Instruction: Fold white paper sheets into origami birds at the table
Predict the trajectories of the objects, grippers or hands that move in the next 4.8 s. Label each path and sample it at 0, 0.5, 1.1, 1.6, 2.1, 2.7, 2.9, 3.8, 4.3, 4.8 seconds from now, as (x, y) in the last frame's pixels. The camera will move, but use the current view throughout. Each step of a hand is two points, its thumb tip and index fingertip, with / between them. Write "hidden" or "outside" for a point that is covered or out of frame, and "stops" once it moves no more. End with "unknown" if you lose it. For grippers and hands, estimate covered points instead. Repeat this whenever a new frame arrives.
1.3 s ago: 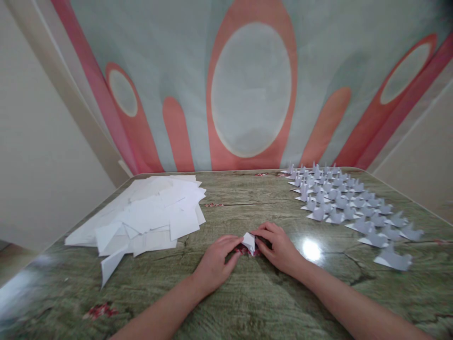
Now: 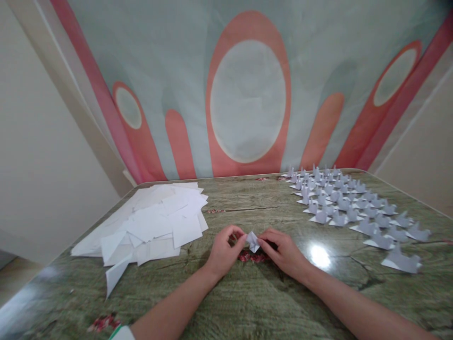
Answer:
left hand: (247, 236)/(246, 237) (250, 241)/(251, 243) (252, 244)/(254, 244) (252, 243)/(251, 244) (249, 244)/(250, 246) (251, 244)/(253, 240) (251, 244)/(252, 242) (247, 238)/(255, 235) (246, 243)/(253, 240) (247, 246)/(255, 245)

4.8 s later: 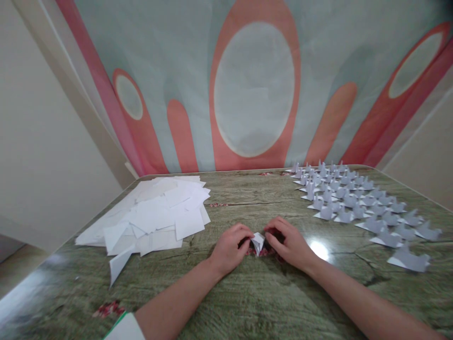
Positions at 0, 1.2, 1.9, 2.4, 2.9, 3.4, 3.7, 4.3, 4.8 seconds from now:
left hand: (249, 241)/(257, 240) (249, 238)/(249, 238) (255, 238)/(257, 242) (257, 239)/(257, 241) (256, 235)/(257, 234) (255, 235)/(258, 238) (256, 239)/(259, 236) (259, 248)/(260, 239) (259, 248)/(261, 238)
right hand: (271, 235)/(266, 235) (265, 243)/(257, 236) (263, 238)/(256, 236) (263, 238)/(255, 237) (262, 237)/(255, 236) (262, 238)/(253, 235) (262, 240)/(255, 235) stops

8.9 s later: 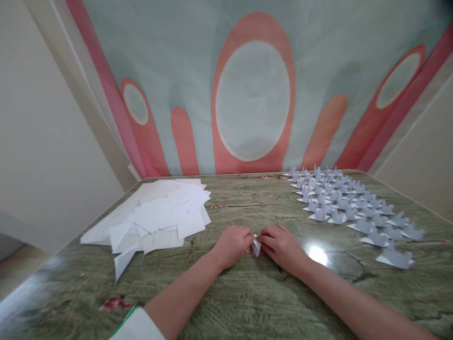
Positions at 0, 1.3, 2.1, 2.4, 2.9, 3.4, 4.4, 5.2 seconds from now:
left hand: (253, 244)/(250, 244) (254, 247)/(251, 245) (257, 247)/(253, 247) (258, 248)/(254, 247) (259, 249)/(260, 248) (261, 249)/(261, 250) (258, 264)/(267, 256) (250, 261)/(262, 253)

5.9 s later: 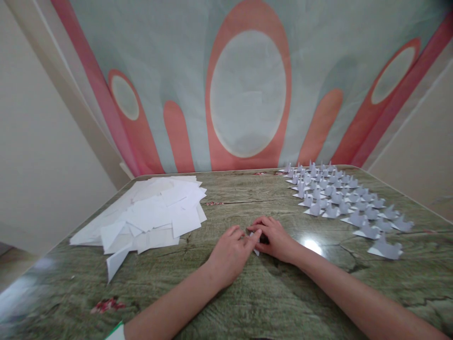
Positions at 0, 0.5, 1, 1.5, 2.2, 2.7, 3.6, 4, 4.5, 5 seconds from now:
folded white paper bird: (255, 243) (255, 242) (254, 243) (255, 244) (255, 241) (255, 238) (256, 233) stops
left hand: (249, 251)/(261, 234) (250, 256)/(255, 246) (250, 255)/(256, 248) (249, 255)/(257, 249) (246, 256)/(258, 251) (254, 241)/(248, 240) (251, 234)/(249, 233) (253, 234)/(250, 234) (254, 237)/(253, 234) (255, 236)/(255, 235)
right hand: (254, 246)/(248, 231) (266, 241)/(257, 238) (271, 236)/(262, 240) (256, 241)/(249, 241) (257, 237)/(254, 243) (258, 233)/(258, 242) (260, 229)/(256, 229) (261, 229)/(257, 229) (260, 229)/(257, 227) (261, 234)/(255, 227)

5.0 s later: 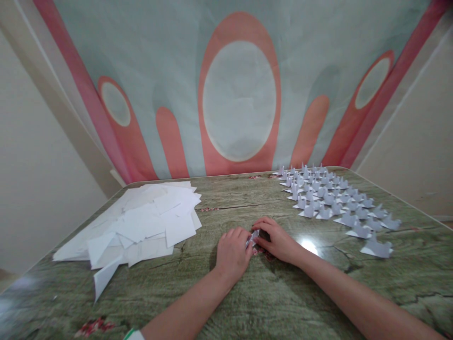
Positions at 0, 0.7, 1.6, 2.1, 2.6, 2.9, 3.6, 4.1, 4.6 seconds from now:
left hand: (252, 242)/(251, 241) (252, 243)/(253, 242) (252, 244)/(254, 242) (252, 245)/(254, 245) (255, 249)/(257, 247) (258, 251)/(258, 249) (260, 252)/(261, 246) (255, 249)/(257, 247) (254, 247)/(252, 236)
right hand: (257, 239)/(251, 232) (258, 237)/(253, 232) (259, 232)/(256, 235) (259, 238)/(259, 238) (259, 237)/(260, 237) (261, 233)/(262, 235) (260, 236)/(256, 230) stops

